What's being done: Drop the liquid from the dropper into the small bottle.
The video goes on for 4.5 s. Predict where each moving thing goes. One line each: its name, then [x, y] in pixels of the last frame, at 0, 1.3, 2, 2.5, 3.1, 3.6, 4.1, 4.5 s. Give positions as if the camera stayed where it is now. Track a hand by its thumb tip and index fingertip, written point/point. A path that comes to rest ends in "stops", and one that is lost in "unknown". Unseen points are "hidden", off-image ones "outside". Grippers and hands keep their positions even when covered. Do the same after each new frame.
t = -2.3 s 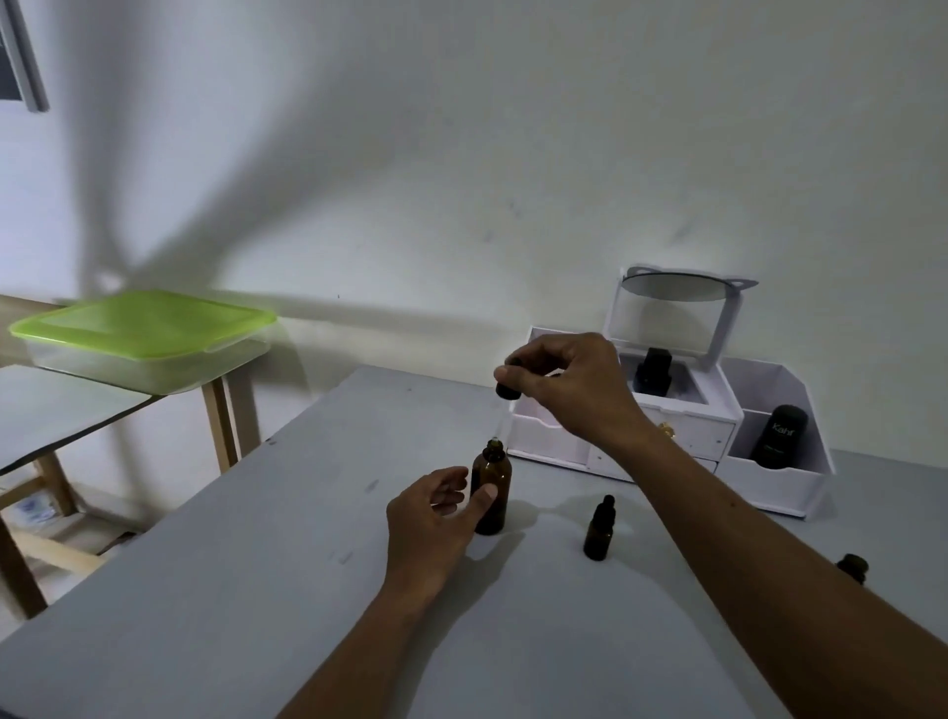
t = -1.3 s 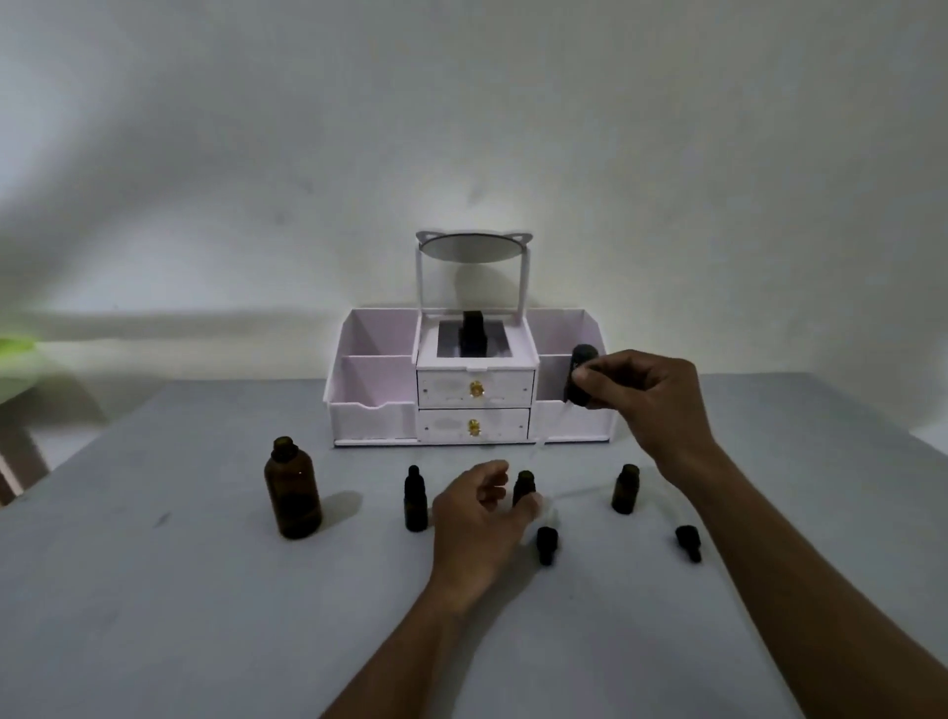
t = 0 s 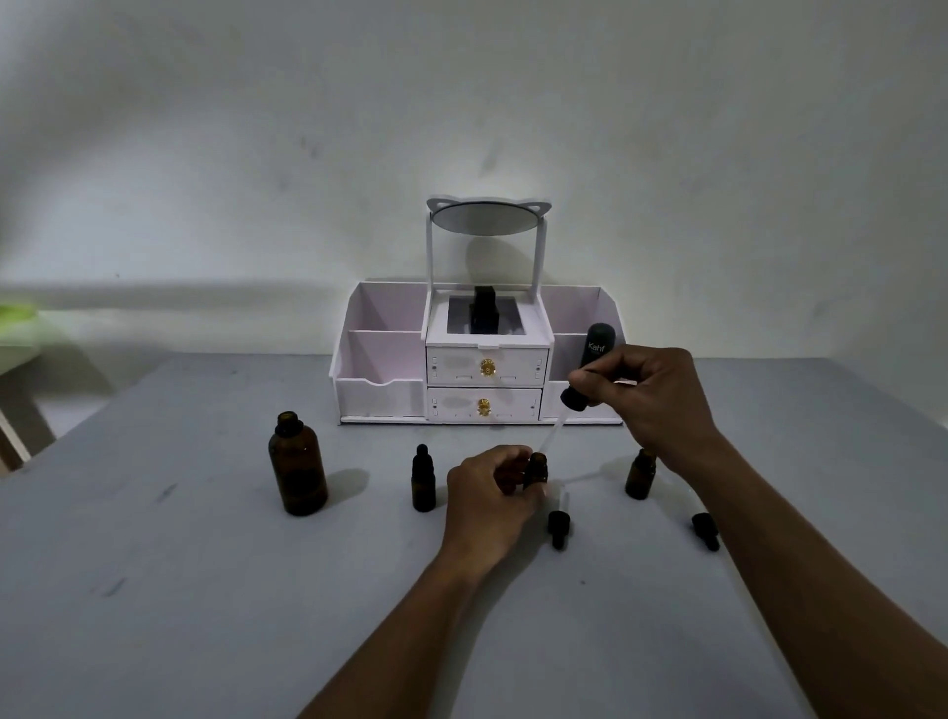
large black-capped glass dropper: [575, 397] [309, 320] [276, 417] [282, 419] [296, 276] [542, 317] [583, 378] [574, 387]
left hand: [545, 485]/[531, 446] [288, 463]/[254, 434] [300, 469]/[274, 437] [301, 469]/[275, 437] [279, 463]/[253, 435] [523, 501]/[491, 452] [559, 479]/[522, 438] [548, 485]/[528, 445]
right hand: [573, 374]/[577, 375] [316, 299]/[310, 292] [265, 397]/[272, 394] [274, 401]/[280, 404] [290, 247]/[298, 248] [544, 290]/[547, 288] [581, 359]/[582, 349] [572, 364]/[575, 359]

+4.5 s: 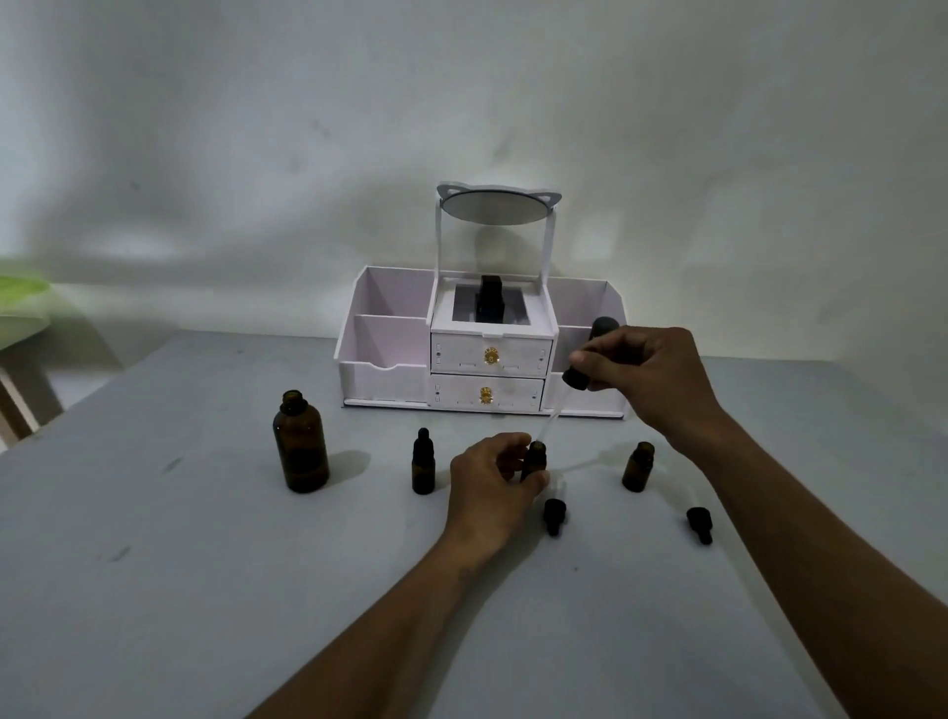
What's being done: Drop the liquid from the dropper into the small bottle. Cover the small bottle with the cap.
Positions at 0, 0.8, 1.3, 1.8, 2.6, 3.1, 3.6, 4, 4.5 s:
large black-capped glass dropper: [576, 378] [576, 360] [419, 277] [323, 310] [295, 402] stops
small black dropper cap: [554, 513] [554, 513] [554, 513] [554, 513] [554, 513] [554, 513] [554, 513] [542, 499] [539, 498]
left hand: [546, 474]/[528, 434] [542, 471]/[520, 430] [299, 413]/[289, 387] [294, 439]/[270, 414] [294, 438]/[272, 417] [366, 475]/[360, 446] [515, 469]/[510, 437] stops
right hand: [575, 355]/[578, 350] [572, 336]/[577, 332] [426, 256]/[427, 243] [319, 288]/[325, 283] [278, 385]/[287, 369] [464, 441]/[462, 423] [567, 522]/[536, 500] [568, 521]/[551, 498] [537, 507]/[546, 485]

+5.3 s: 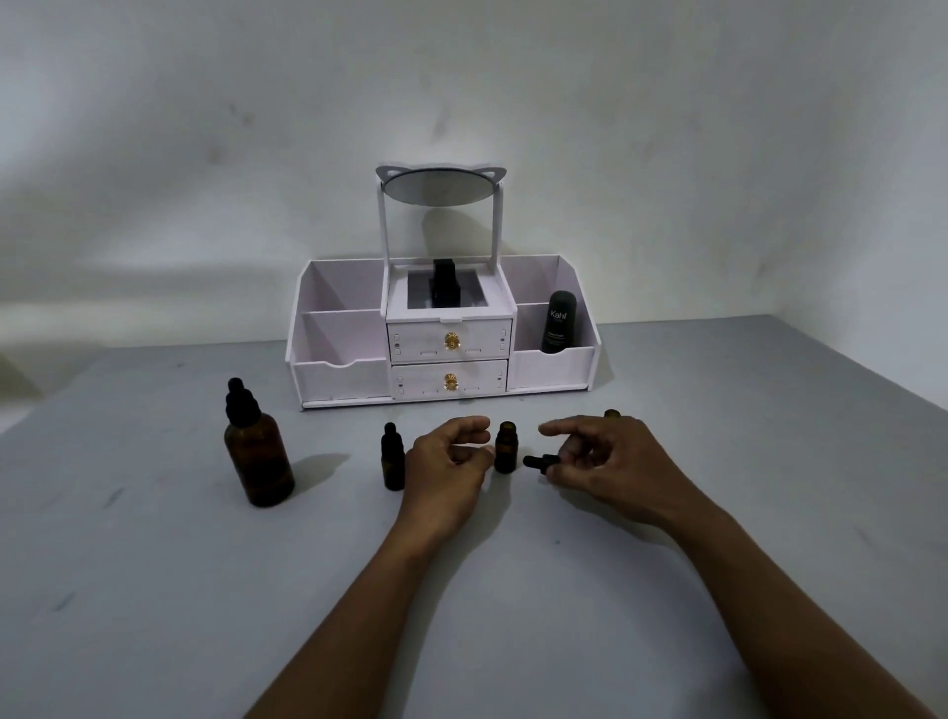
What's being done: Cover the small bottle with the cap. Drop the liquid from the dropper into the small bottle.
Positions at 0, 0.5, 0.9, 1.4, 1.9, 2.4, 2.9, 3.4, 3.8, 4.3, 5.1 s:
small black dropper cap: [545, 464] [542, 418] [533, 397] [523, 398] [509, 420] stops
left hand: [487, 447]/[486, 416] [510, 451]/[492, 415] [517, 451]/[493, 416] [520, 450]/[502, 424] [514, 450]/[508, 425] [514, 448]/[508, 425] [513, 448]/[510, 428] [514, 450]/[511, 429] [514, 450]/[511, 431] [518, 450]/[502, 426] [240, 466]/[207, 446]
right hand: [550, 472]/[540, 439] [541, 433]/[544, 411] [529, 408]/[531, 381] [519, 410]/[526, 382] [506, 425]/[514, 391] [511, 423]/[510, 388] [503, 428]/[509, 397] [503, 426]/[513, 390] [502, 429]/[512, 390] [501, 433]/[519, 382] [235, 387]/[242, 349]

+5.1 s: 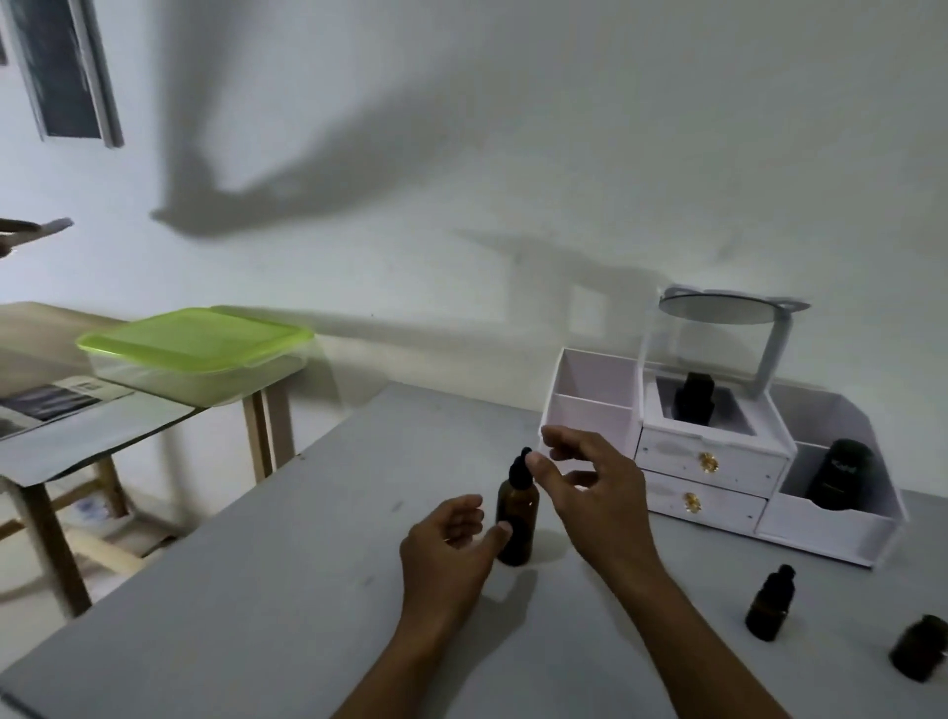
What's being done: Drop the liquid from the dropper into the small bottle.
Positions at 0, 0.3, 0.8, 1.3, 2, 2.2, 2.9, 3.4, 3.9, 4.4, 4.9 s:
large black-capped glass dropper: [521, 471] [521, 471] [522, 474] [542, 417] outside outside outside outside outside [861, 448] [604, 414]
left hand: [510, 524]/[484, 496] [538, 527]/[511, 489] [533, 527]/[507, 490] [535, 529]/[501, 487] [856, 633]/[824, 573] outside/[905, 604] outside/[906, 594] [944, 662]/[910, 608] outside/[908, 597] [640, 571]/[618, 493] [532, 516]/[498, 454]
right hand: [532, 458]/[543, 428] [521, 456]/[520, 438] [521, 453]/[517, 450] [542, 396]/[543, 393] outside outside outside outside outside [887, 424]/[893, 408] [612, 401]/[614, 388]

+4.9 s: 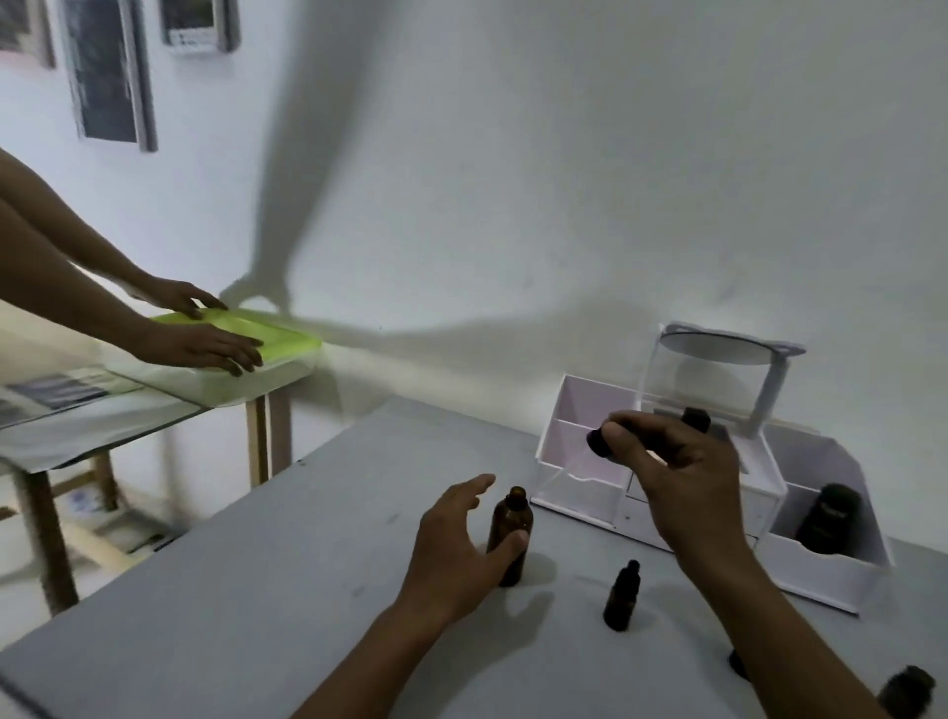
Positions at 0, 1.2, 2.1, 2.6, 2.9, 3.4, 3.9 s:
large black-capped glass dropper: [601, 442] [518, 496] [560, 411] [877, 443] outside outside outside
left hand: [525, 537]/[496, 473] [527, 537]/[514, 499] [519, 519]/[489, 466] [808, 662]/[795, 626] outside/[911, 671] outside/[885, 642] outside/[914, 669]
right hand: [609, 429]/[612, 418] [515, 473]/[516, 474] [563, 391]/[563, 389] [895, 422]/[894, 417] outside outside outside

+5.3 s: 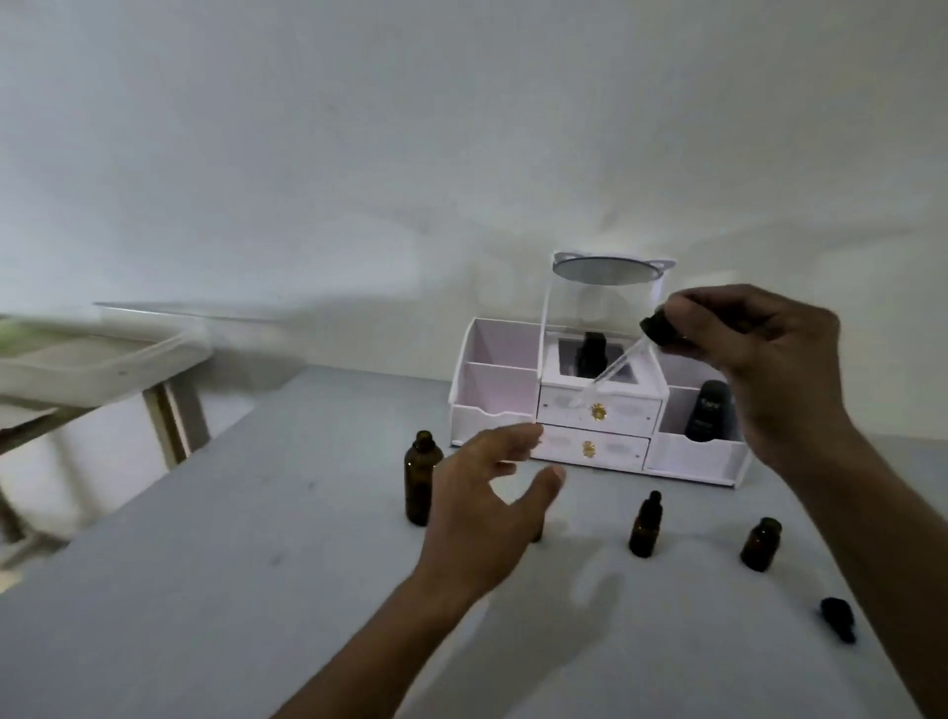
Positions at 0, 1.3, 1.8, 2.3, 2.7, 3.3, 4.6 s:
large black-capped glass dropper: [658, 328] [426, 411] [421, 438] [422, 438] [426, 391] [638, 320] [854, 461]
left hand: [563, 468]/[544, 424] [436, 487]/[419, 454] [434, 485]/[418, 454] [435, 484]/[416, 452] [434, 486]/[416, 453] [434, 533]/[409, 496] [791, 562]/[744, 506]
right hand: [672, 306]/[676, 297] [421, 396]/[424, 393] [417, 420]/[420, 420] [420, 417]/[419, 419] [421, 374]/[425, 372] [650, 300]/[648, 295] [862, 440]/[859, 443]

